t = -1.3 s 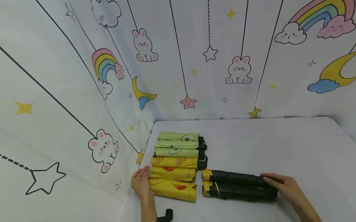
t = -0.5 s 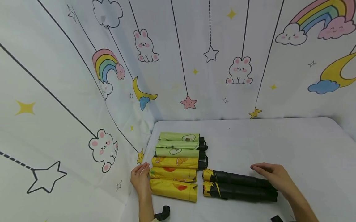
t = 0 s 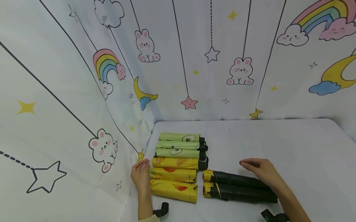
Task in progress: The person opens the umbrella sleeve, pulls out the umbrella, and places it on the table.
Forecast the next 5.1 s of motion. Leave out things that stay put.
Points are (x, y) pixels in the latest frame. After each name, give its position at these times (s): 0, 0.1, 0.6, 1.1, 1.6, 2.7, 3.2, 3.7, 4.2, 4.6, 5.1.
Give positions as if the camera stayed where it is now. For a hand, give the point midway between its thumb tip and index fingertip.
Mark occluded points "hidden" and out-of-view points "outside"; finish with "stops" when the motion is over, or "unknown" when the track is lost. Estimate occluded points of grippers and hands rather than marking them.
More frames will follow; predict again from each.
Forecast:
right hand: (242, 164) (240, 163) (226, 160) (218, 159) (209, 160) (205, 164) (205, 166) (203, 168) (202, 162) (201, 160) (200, 158)

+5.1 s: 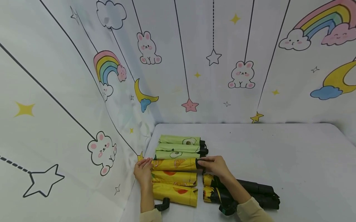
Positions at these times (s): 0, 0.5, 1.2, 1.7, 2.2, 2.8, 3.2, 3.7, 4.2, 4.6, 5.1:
black folded umbrella with yellow tip: (199, 163) (200, 164) (201, 164) (202, 164) (205, 163) (207, 164) (209, 164) (211, 165) (212, 165) stops
right hand: (200, 162) (201, 162) (206, 161) (209, 161) (214, 161) (219, 161) (221, 161) (224, 162) (227, 163) stops

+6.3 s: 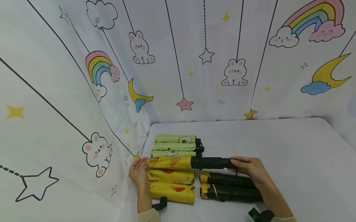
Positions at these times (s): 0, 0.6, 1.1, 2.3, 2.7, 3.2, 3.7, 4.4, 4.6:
black folded umbrella with yellow tip: (212, 163) (217, 163) (219, 165) (226, 166) (229, 167) (230, 168) (231, 170) (230, 172) (230, 172)
right hand: (233, 160) (239, 161) (242, 162) (253, 164) (257, 166) (259, 167) (258, 166) (246, 159) (240, 157)

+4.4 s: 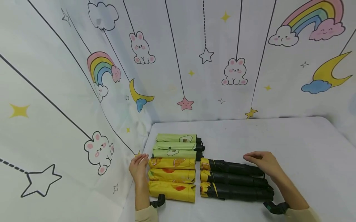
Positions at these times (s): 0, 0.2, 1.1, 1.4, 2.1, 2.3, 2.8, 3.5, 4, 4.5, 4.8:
left hand: (145, 156) (145, 156) (149, 152) (151, 152) (151, 151) (152, 151) (152, 152) stops
right hand: (246, 158) (240, 156) (216, 152) (211, 151) (205, 155) (203, 156) (202, 157) (200, 155) (198, 153) (197, 149) (198, 149)

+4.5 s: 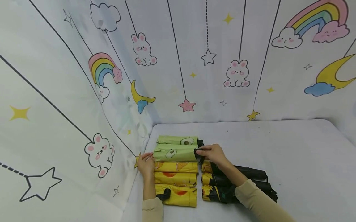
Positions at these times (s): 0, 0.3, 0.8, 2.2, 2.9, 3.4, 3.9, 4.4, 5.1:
black folded umbrella with pink tip: (197, 154) (197, 154) (198, 154) (203, 153) (206, 153) (208, 153) (210, 153) (211, 152) (215, 152)
right hand: (198, 151) (200, 151) (202, 150) (213, 150) (219, 150) (222, 150) (225, 150) (229, 150) (238, 150)

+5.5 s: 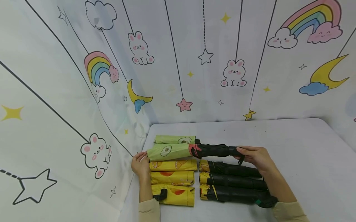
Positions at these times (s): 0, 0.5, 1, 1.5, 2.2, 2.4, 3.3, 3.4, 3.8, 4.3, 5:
black folded umbrella with pink tip: (215, 150) (218, 151) (224, 151) (228, 154) (230, 158) (230, 158) (227, 160) stops
left hand: (146, 156) (146, 156) (147, 156) (147, 156) (152, 155) (152, 155) (149, 146) (150, 146) (152, 145) (151, 147) (151, 149)
right hand: (239, 149) (244, 150) (252, 151) (255, 155) (254, 158) (254, 159) (238, 146) (234, 145) (218, 144) (205, 143) (201, 149)

